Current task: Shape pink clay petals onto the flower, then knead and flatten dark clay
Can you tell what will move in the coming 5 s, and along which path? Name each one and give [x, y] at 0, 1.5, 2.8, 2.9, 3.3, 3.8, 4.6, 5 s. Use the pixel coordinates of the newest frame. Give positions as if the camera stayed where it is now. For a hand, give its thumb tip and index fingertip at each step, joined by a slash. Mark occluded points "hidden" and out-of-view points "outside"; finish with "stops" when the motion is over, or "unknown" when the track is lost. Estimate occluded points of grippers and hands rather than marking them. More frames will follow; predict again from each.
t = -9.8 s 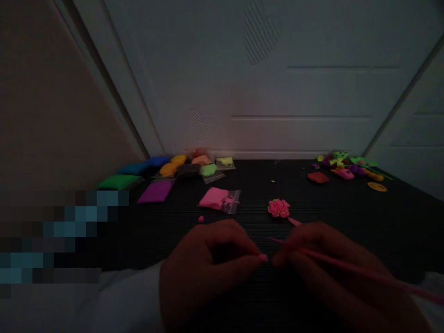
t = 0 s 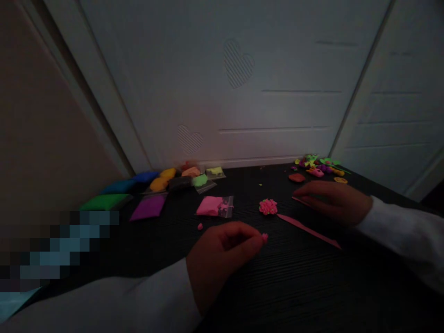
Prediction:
pink clay rose bouquet: [268, 206] [268, 206] [268, 206] [269, 207] [271, 205] [260, 233] [266, 262] [268, 262]
small pink clay rosebud: [264, 238] [272, 254] [297, 202] [296, 201] [296, 200] [291, 226] [289, 264] [294, 266]
left hand: [265, 242]/[263, 244] [272, 258]/[270, 255] [274, 201]/[266, 189] [277, 203]/[268, 192] [281, 215]/[277, 190] [269, 244]/[262, 206] [268, 285]/[269, 236] [266, 274]/[268, 232]
right hand: [304, 202]/[291, 197] [276, 261]/[269, 254] [296, 206]/[296, 201] [296, 204]/[295, 201] [296, 205]/[294, 200] [294, 232]/[290, 226] [288, 267]/[287, 264] [294, 274]/[289, 266]

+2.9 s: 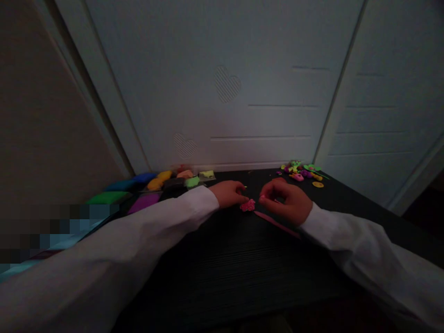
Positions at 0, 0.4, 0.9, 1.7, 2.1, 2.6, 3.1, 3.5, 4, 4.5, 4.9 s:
pink clay rose bouquet: [248, 205] [249, 204] [233, 224] [231, 245] [233, 244] [233, 245] [231, 245] [230, 240] [232, 249] stops
small pink clay rosebud: [263, 198] [262, 197] [253, 217] [248, 245] [249, 245] [251, 247] [252, 244] [254, 239] [246, 238] stops
left hand: [252, 201]/[248, 192] [255, 211]/[256, 191] [235, 231]/[236, 202] [226, 258]/[234, 224] [226, 250]/[235, 221] [227, 254]/[235, 221] [228, 260]/[235, 226] [227, 250]/[232, 218] [232, 262]/[236, 228] [232, 253]/[237, 226] [231, 253]/[234, 227]
right hand: [261, 201]/[262, 198] [260, 201]/[262, 198] [255, 221]/[253, 217] [248, 248]/[245, 245] [249, 252]/[244, 245] [248, 255]/[244, 248] [249, 255]/[248, 248] [254, 246]/[248, 235] [246, 243]/[243, 236] [249, 241]/[246, 234] [246, 245]/[246, 236]

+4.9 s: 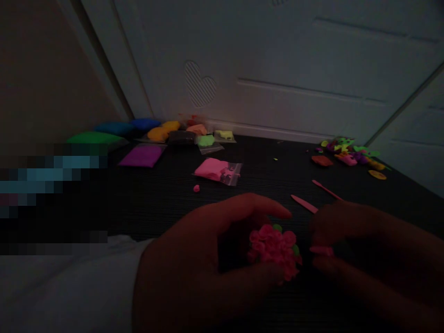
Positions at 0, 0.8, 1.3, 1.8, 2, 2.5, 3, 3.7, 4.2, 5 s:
pink clay rose bouquet: [275, 251] [275, 241] [271, 235] [270, 235] [271, 232] [271, 237] [279, 258] [284, 272] stops
small pink clay rosebud: [322, 251] [320, 249] [313, 241] [313, 249] [314, 248] [316, 243] [313, 238] [305, 258] [307, 265] [308, 270]
left hand: [285, 273]/[284, 221] [283, 257]/[287, 212] [284, 252]/[286, 210] [284, 249]/[286, 211] [278, 246]/[279, 212] [285, 250]/[288, 235] [288, 269]/[295, 251] [286, 281]/[292, 248] [288, 281]/[286, 243] [286, 277]/[288, 241]
right hand: [314, 265]/[316, 249] [317, 264]/[314, 250] [315, 252]/[306, 242] [310, 259]/[305, 246] [313, 258]/[307, 246] [317, 256]/[310, 243] [314, 253]/[307, 237] [307, 270]/[295, 257] [312, 277]/[303, 263] [322, 278]/[302, 266]

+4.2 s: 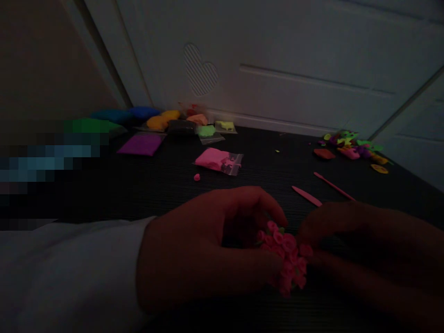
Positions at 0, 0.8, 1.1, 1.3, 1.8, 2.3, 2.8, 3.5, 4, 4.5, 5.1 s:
pink clay rose bouquet: [282, 257] [285, 255] [285, 258] [285, 259] [285, 257] [286, 254] [278, 221] [281, 211] [283, 210] [281, 212] [280, 218]
left hand: [286, 265]/[286, 231] [285, 261]/[288, 228] [287, 265]/[288, 228] [286, 267]/[288, 229] [288, 265]/[289, 228] [289, 261]/[290, 225] [283, 227]/[282, 203] [267, 196]/[274, 191] [282, 212]/[275, 193] [284, 214]/[277, 201] [281, 215]/[275, 201]
right hand: [309, 262]/[302, 248] [320, 263]/[300, 251] [318, 257]/[297, 246] [314, 258]/[303, 256] [316, 265]/[304, 264] [315, 265]/[302, 260] [299, 235]/[285, 217] [294, 229]/[277, 206] [292, 226]/[280, 210] [289, 230]/[274, 212] [299, 212]/[285, 206]

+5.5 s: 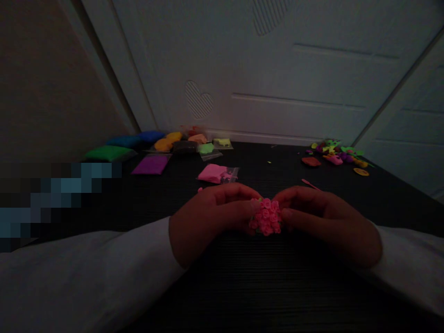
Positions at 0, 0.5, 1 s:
left hand: [265, 206]/[264, 203] [263, 214]/[263, 198] [259, 216]/[260, 203]
right hand: [277, 215]/[273, 209] [279, 212]/[273, 206] [282, 201]/[276, 195]

